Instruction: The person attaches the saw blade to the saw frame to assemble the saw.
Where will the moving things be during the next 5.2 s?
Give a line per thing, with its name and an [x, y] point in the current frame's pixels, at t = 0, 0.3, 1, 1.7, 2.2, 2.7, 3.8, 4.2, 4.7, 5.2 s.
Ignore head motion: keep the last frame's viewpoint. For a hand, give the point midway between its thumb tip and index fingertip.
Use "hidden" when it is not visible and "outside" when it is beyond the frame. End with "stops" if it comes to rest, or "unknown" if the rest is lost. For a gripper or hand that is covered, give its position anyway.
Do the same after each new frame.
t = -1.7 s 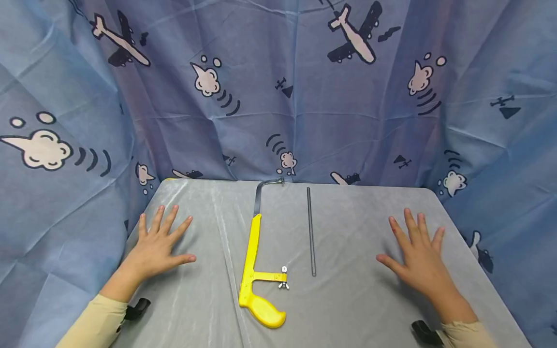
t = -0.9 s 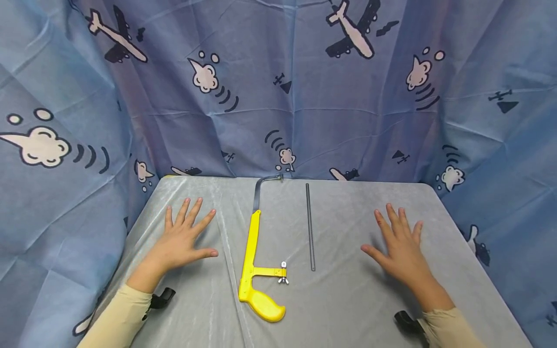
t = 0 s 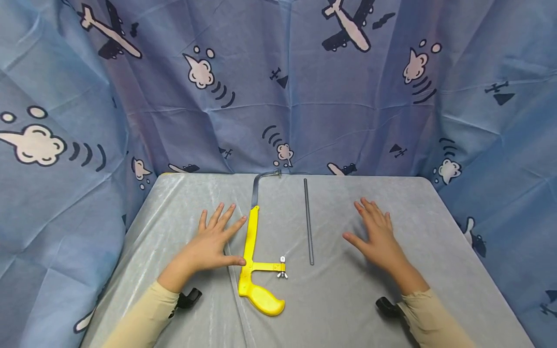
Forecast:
thin metal saw blade: [308, 222] [308, 222] [308, 222] [308, 222] [308, 222] [308, 222] [306, 221] [303, 220] [302, 220] [294, 218]
left hand: [256, 238] [269, 244] [285, 260] [284, 264] [278, 269] stops
right hand: [358, 218] [353, 217] [339, 217] [326, 219] [324, 220] [321, 222] [315, 225] [313, 224] [312, 222] [305, 222]

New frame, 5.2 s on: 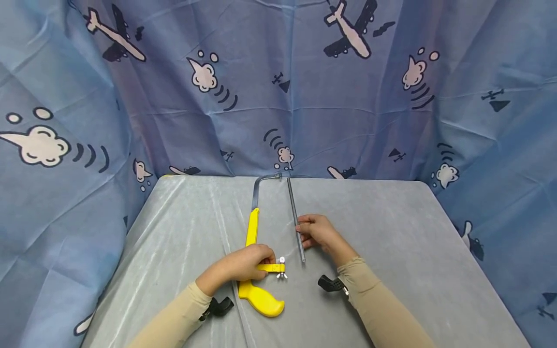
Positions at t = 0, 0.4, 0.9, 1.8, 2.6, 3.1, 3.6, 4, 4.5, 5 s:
thin metal saw blade: [296, 220] [289, 219] [285, 218] stops
right hand: [305, 224] [299, 222] [294, 221] stops

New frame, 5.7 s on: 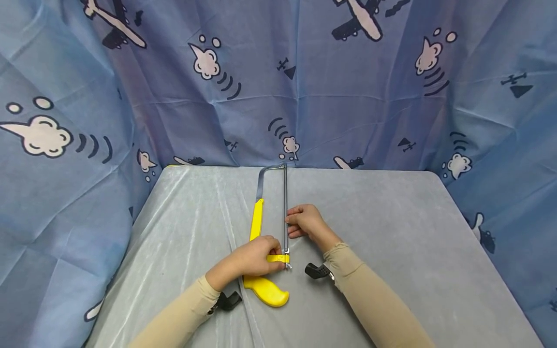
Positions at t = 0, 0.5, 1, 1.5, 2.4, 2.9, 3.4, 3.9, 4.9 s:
right hand: [295, 216] [295, 216] [295, 216] [296, 216] [298, 220] [298, 242] [300, 256] [299, 268] [299, 267]

